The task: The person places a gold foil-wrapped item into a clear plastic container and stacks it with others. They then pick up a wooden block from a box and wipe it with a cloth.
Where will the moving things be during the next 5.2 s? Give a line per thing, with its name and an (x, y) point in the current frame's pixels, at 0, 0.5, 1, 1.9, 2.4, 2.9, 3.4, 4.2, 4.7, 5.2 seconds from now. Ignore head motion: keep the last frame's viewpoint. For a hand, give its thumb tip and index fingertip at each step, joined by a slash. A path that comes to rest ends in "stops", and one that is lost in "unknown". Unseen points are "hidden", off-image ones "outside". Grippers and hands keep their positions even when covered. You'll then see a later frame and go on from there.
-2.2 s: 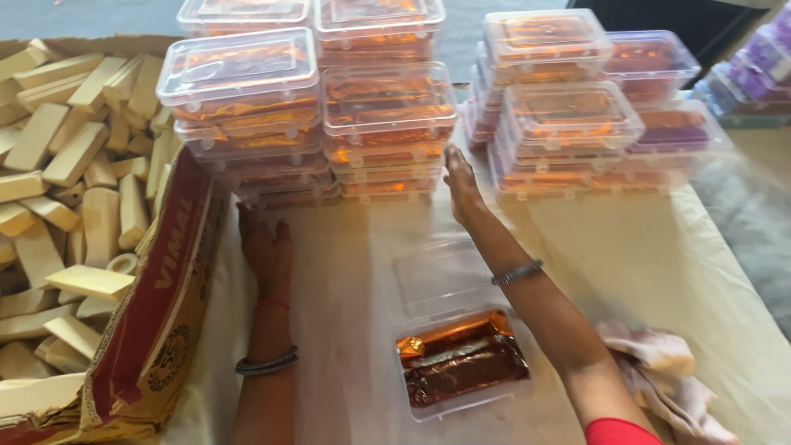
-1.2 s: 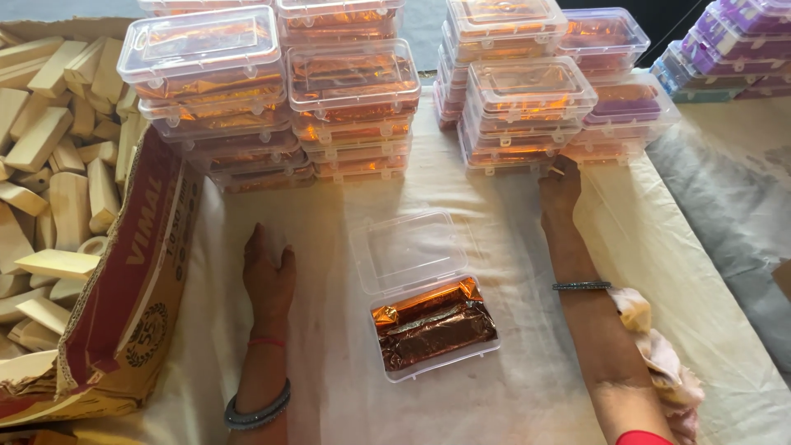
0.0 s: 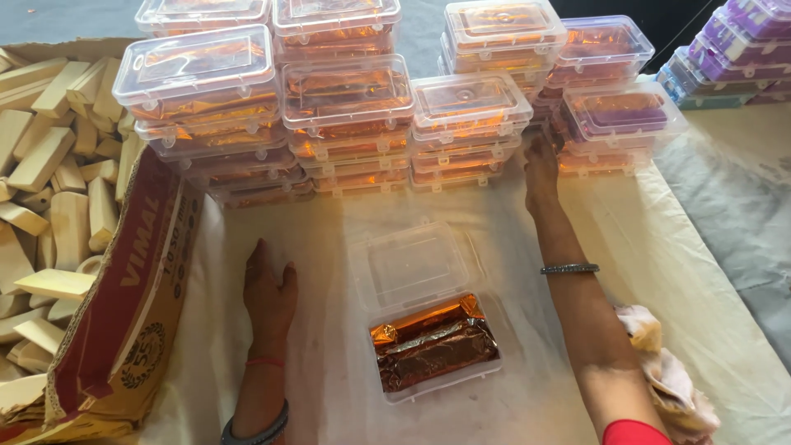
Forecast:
tall stack of clear containers with gold foil packs: (501, 54) (501, 51) (486, 51) (456, 49) stops
stack of clear containers with a purple foil pack on top: (615, 129) (615, 129) (615, 129) (615, 129) (615, 129) (615, 129) (573, 142) stops
stack of purple-tinted containers with gold foil packs: (597, 59) (597, 59) (597, 59) (597, 59) (597, 59) (597, 59) (597, 59) (604, 59) (577, 59) (566, 52)
left hand: (290, 265)/(260, 239) (290, 265)/(261, 238) (290, 266)/(259, 239) (293, 266)/(263, 238) (295, 268)/(265, 241) (295, 276)/(268, 248) (299, 278)/(271, 252) (303, 283)/(277, 255) stops
right hand: (530, 149)/(535, 133) (532, 118)/(526, 115) (521, 118)/(511, 109) (477, 117)/(465, 115) (532, 153)/(519, 153) (714, 143)/(674, 142) (635, 136)/(606, 126) (664, 77)/(623, 70) (635, 77)/(601, 84) (629, 91)/(595, 97)

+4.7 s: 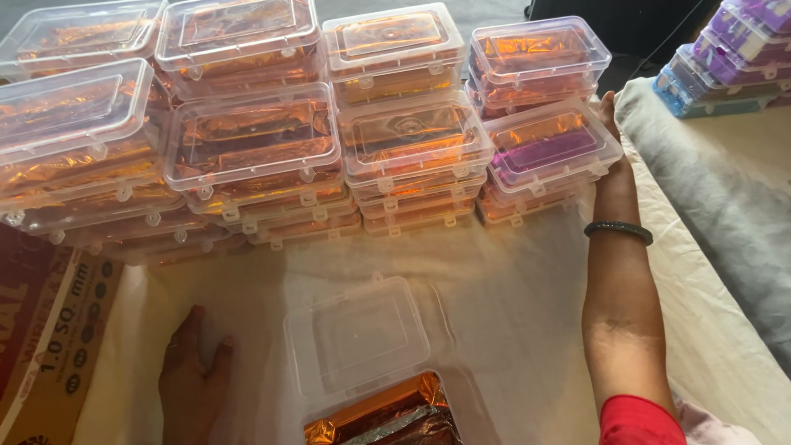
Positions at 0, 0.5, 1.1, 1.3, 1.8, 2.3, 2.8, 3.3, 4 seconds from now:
clear plastic container with gold foil-wrapped items: (383, 419) (383, 419) (383, 419) (383, 419) (396, 439) (400, 421) (410, 411) (409, 423) (406, 426)
stack of purple-tinted containers with gold foil packs: (534, 72) (514, 67) (511, 84) stops
left hand: (227, 340)/(195, 307) (228, 338)/(198, 305) (236, 325)/(217, 300) (313, 424)/(277, 360) outside/(320, 394) (312, 390)/(307, 350) (348, 394)/(340, 350) outside/(348, 401) outside/(351, 414)
right hand: (609, 85)/(573, 93) (602, 103)/(566, 109) (601, 211)/(595, 209) (634, 371)/(638, 320) outside/(622, 409) (509, 361)/(470, 355) (442, 413)/(445, 389) (442, 401)/(467, 364) (443, 400)/(463, 366)

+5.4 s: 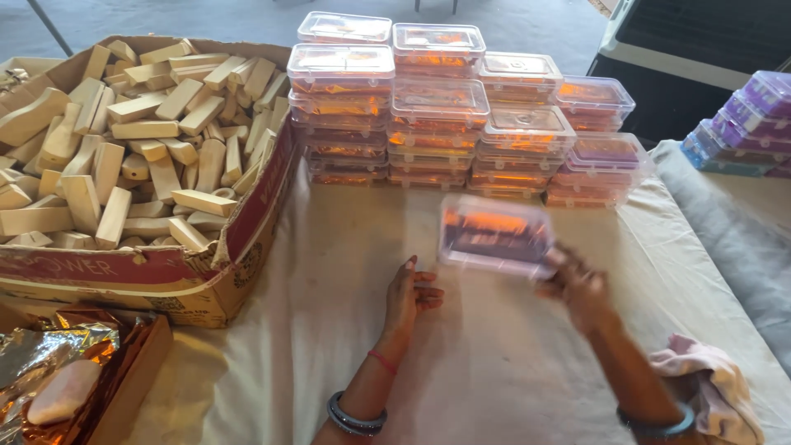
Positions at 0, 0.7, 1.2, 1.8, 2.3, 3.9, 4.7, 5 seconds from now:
clear plastic container with gold foil-wrapped items: (497, 237) (448, 86) (443, 80) (451, 75) stops
pink cloth: (711, 381) (711, 381) (711, 381) (711, 381) (683, 394) (513, 286) (531, 263) (543, 275)
left hand: (409, 265)/(415, 258) (429, 281)/(434, 273) (435, 281)/(444, 277) (449, 293)/(451, 286) (451, 301)/(451, 291) (140, 231)/(67, 167) (126, 241)/(113, 204) unknown
right hand: (556, 252)/(552, 240) (491, 76)/(502, 90) (462, 103)/(494, 72) (604, 305)/(619, 275) (657, 339)/(660, 336) (529, 309)/(528, 290) (519, 308)/(520, 274) (516, 315)/(518, 282)

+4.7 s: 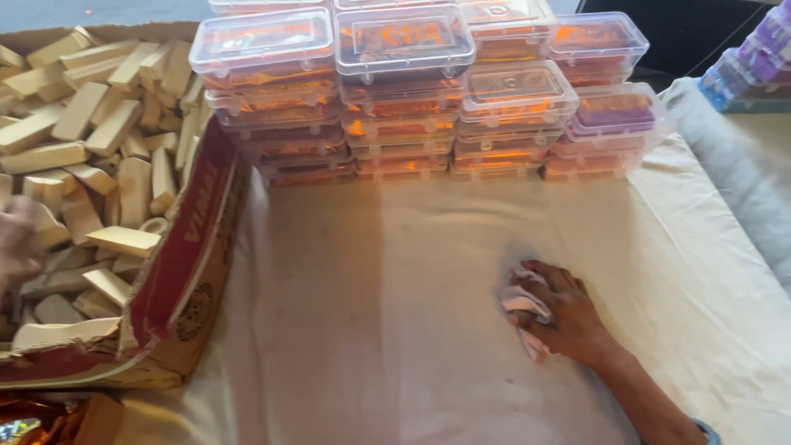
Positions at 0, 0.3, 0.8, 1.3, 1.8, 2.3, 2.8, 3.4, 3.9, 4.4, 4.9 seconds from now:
pink cloth: (525, 309) (542, 322) (602, 364) (583, 389) (539, 393) (525, 387) (565, 386) (587, 373) (618, 378) (541, 407) (604, 363)
slotted wooden block: hidden hidden (490, 288) (496, 281) (494, 295) (492, 293) (498, 338) (492, 344) (505, 337) (502, 306) (492, 322)
slotted wooden block: hidden hidden (587, 403) (608, 433) outside stops
right hand: (516, 320)/(514, 280) (513, 328)/(513, 289) (566, 340)/(544, 295) (519, 341)/(521, 304) (505, 354)/(497, 311) (500, 364)/(493, 326) (536, 337)/(526, 292) (521, 350)/(516, 303) (538, 328)/(539, 292) (503, 369)/(491, 331) (552, 304)/(563, 267)

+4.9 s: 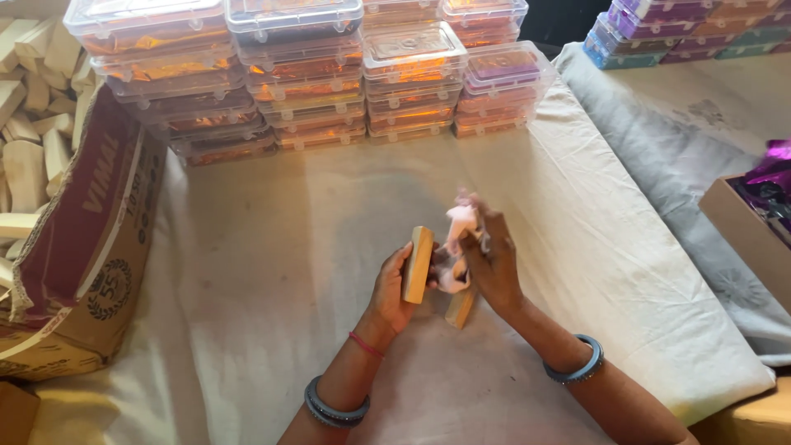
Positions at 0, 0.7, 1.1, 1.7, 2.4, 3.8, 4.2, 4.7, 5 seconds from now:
pink cloth: (460, 237) (430, 249) (433, 248) (406, 282) (464, 238) (440, 255) (420, 276) (431, 269) (422, 252)
slotted wooden block: (418, 265) (420, 282) (422, 283) (403, 239) (417, 259) (423, 276) (416, 243) (393, 258) (409, 256)
left hand: (411, 246)/(434, 247) (398, 235)/(436, 240) (398, 237)/(443, 238) (388, 235)/(404, 235) (405, 237)/(432, 237) (411, 237)/(437, 235) (401, 232)/(414, 222) (378, 227)/(396, 234) (402, 239)/(421, 219)
right hand: (462, 236)/(468, 201) (433, 273)/(423, 235) (434, 273)/(424, 242) (421, 303)/(399, 268) (475, 236)/(471, 211) (450, 262)/(444, 221) (431, 286)/(432, 236) (436, 294)/(415, 265) (436, 284)/(411, 249)

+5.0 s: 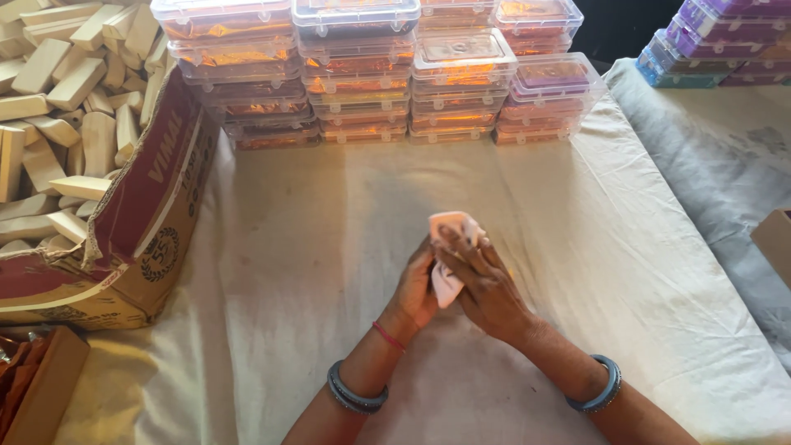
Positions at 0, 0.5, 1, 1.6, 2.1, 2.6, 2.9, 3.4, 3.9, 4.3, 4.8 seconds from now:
pink cloth: (451, 251) (486, 251) (440, 276) (489, 247) (544, 225) (538, 252) (503, 234) (476, 244) (501, 233) (456, 251) (481, 250)
slotted wooden block: (436, 253) (461, 263) (423, 241) (445, 254) (401, 243) (395, 259) stops
slotted wooden block: (495, 290) (495, 290) (495, 290) (495, 290) (495, 290) (513, 294) (488, 266) (476, 270) (479, 273) (451, 281) (460, 271)
left hand: (432, 236)/(452, 218) (464, 251)/(475, 236) (403, 228)/(423, 216) (437, 235)/(464, 239) (414, 223)/(407, 216) (485, 313)/(485, 270) (473, 278)/(467, 261) (472, 285)/(465, 260) (448, 251)/(460, 253) (441, 244)/(458, 256) (443, 242)/(443, 221)
right hand: (462, 284)/(440, 246) (485, 252)/(482, 223) (447, 306)/(430, 277) (494, 251)/(486, 224) (553, 210)/(560, 188) (550, 283)/(531, 225) (512, 255)/(510, 207) (483, 268)/(474, 231) (501, 246)/(505, 213) (471, 274)/(461, 248) (461, 272)/(467, 245)

